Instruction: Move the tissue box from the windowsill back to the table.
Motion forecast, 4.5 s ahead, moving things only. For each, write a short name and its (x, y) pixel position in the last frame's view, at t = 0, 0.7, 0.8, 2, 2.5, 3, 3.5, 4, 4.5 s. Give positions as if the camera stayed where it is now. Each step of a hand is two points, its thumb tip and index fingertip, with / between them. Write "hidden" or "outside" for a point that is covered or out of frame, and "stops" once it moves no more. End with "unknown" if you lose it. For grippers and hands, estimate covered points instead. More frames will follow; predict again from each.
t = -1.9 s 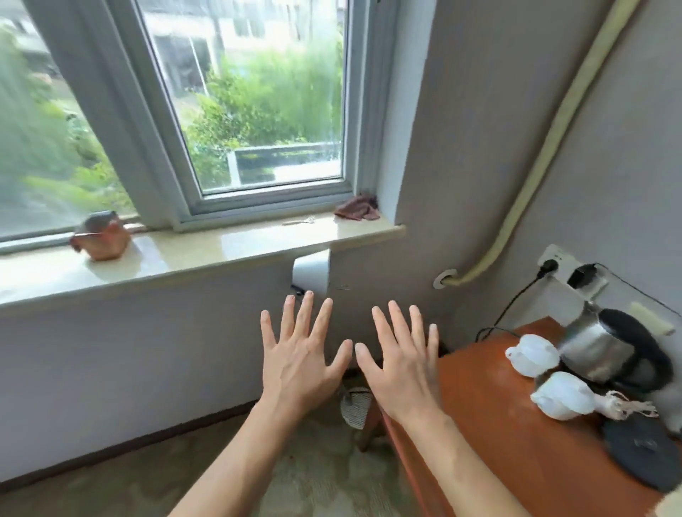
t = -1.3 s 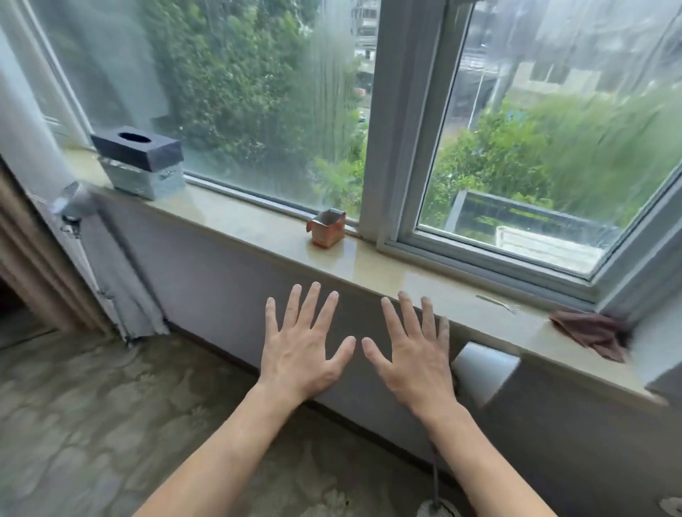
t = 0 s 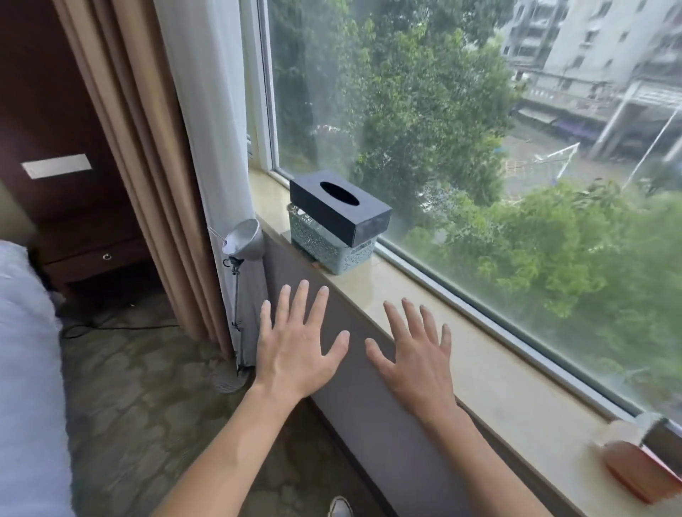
dark blue tissue box: (339, 203) (339, 203) (341, 200) (354, 205) (439, 343) outside hidden hidden hidden
left hand: (344, 330)/(321, 285) (322, 188)/(315, 165) (318, 179)/(312, 162) (322, 174)/(342, 162) (406, 275)/(449, 265) outside unknown
right hand: (372, 339)/(387, 300) (351, 210)/(373, 194) (351, 207)/(377, 191) (362, 208)/(393, 207) (450, 374)/(513, 409) unknown

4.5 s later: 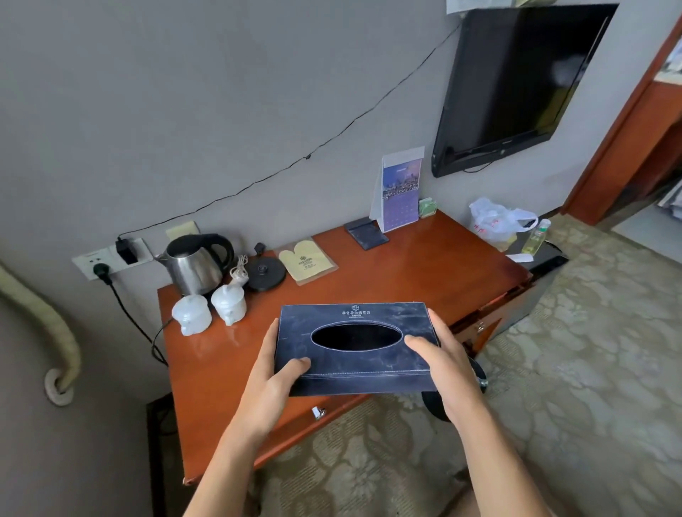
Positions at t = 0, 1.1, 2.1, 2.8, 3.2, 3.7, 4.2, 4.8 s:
dark blue tissue box: (356, 343) (375, 241) (339, 220) (321, 224) (322, 227) (323, 226) (339, 224) (355, 223)
flat dark blue notepad holder: (365, 233) (365, 233) (365, 233) (365, 233) (366, 232) (372, 241) (392, 242) (412, 247)
left hand: (305, 358)/(286, 317) (348, 257)/(340, 238) (323, 230)/(315, 225) (301, 236)/(288, 232) (304, 234)/(291, 235) (334, 246)/(323, 237) (342, 244)/(338, 236) (355, 243)/(354, 235)
right hand: (407, 332)/(426, 300) (398, 240)/(403, 229) (357, 225)/(355, 214) (348, 228)/(338, 218) (363, 238)/(364, 236) (365, 249)/(386, 238) (392, 249)/(401, 244) (411, 255)/(421, 251)

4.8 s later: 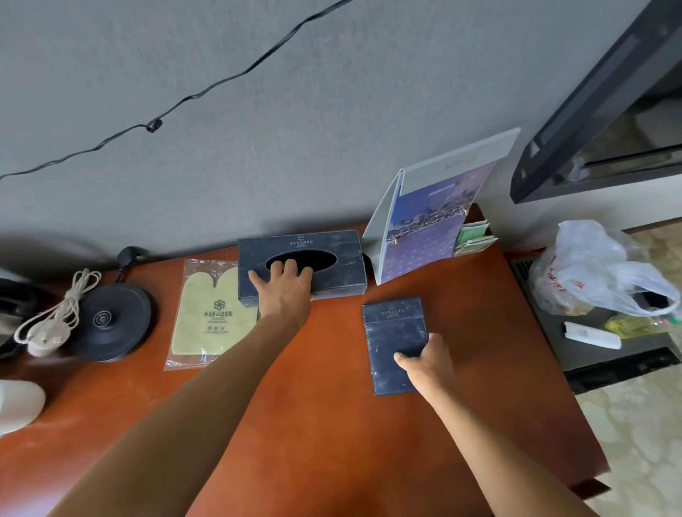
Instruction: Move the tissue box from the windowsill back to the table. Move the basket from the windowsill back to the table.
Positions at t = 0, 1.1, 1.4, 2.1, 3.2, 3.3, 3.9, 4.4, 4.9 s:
flat dark blue notepad holder: (396, 345) (403, 347) (403, 347) (385, 351) (410, 308) stops
yellow cloth in clear packet: (215, 312) (215, 312) (215, 312) (215, 312) (215, 312) (215, 312) (198, 311) stops
left hand: (299, 295)/(305, 275) (377, 196)/(392, 163) (383, 200)/(380, 157) (359, 386)/(354, 355) (283, 325)/(280, 318) (262, 331)/(245, 311) (239, 318)/(223, 296) (238, 320)/(212, 299) (152, 433)/(111, 389)
right hand: (392, 354)/(417, 345) (461, 225)/(483, 176) (463, 232)/(484, 192) (390, 374)/(412, 367) (372, 313)/(374, 279) (339, 311)/(332, 273) (338, 298)/(311, 268) (310, 306)/(301, 270) (180, 417)/(174, 366)

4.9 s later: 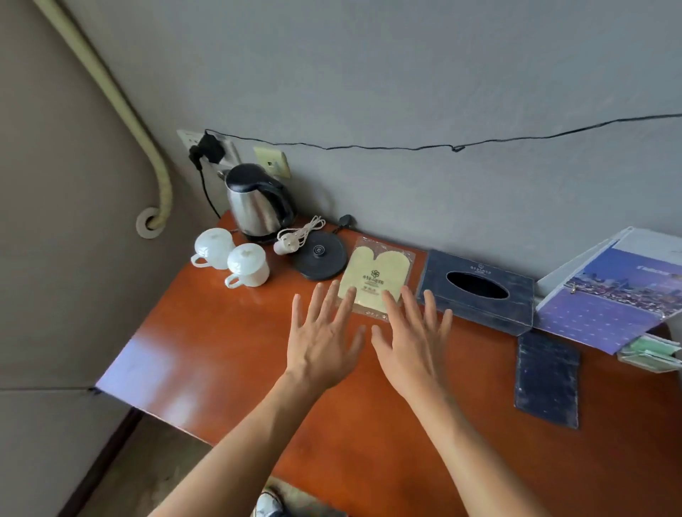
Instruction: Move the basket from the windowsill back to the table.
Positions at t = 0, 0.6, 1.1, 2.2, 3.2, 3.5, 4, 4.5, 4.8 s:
left hand: (364, 323)/(351, 285) outside outside unknown
right hand: (375, 327)/(386, 295) outside/(31, 359) outside unknown

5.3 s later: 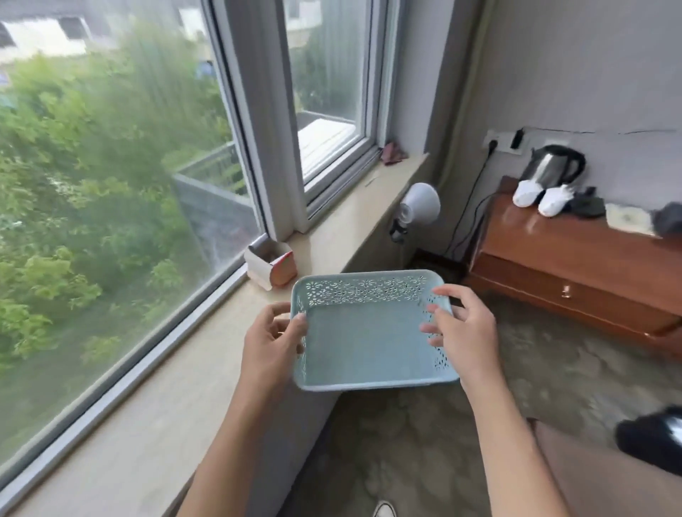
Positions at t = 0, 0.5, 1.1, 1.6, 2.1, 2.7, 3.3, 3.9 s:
light blue plastic basket: (373, 330) (522, 279) (564, 224) (633, 223) outside outside outside outside
left hand: (302, 317)/(301, 310) (463, 250)/(473, 242) (523, 199)/(531, 195) (588, 204)/(599, 200) (669, 209)/outside outside outside outside
right hand: (438, 308)/(433, 293) (587, 296)/(597, 278) (619, 257)/(632, 231) (678, 256)/outside outside outside outside outside

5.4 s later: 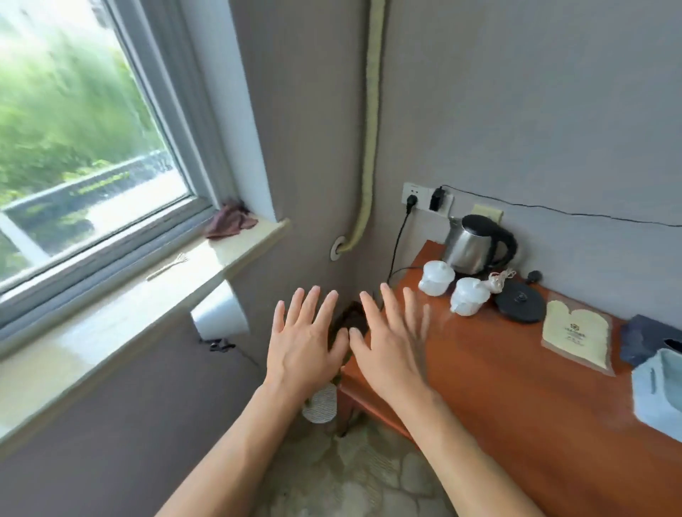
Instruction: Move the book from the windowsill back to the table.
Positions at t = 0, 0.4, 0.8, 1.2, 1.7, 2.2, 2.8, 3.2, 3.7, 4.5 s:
left hand: (344, 327)/(332, 293) (18, 495)/outside outside unknown
right hand: (353, 328)/(363, 294) (38, 484)/(46, 419) outside outside unknown

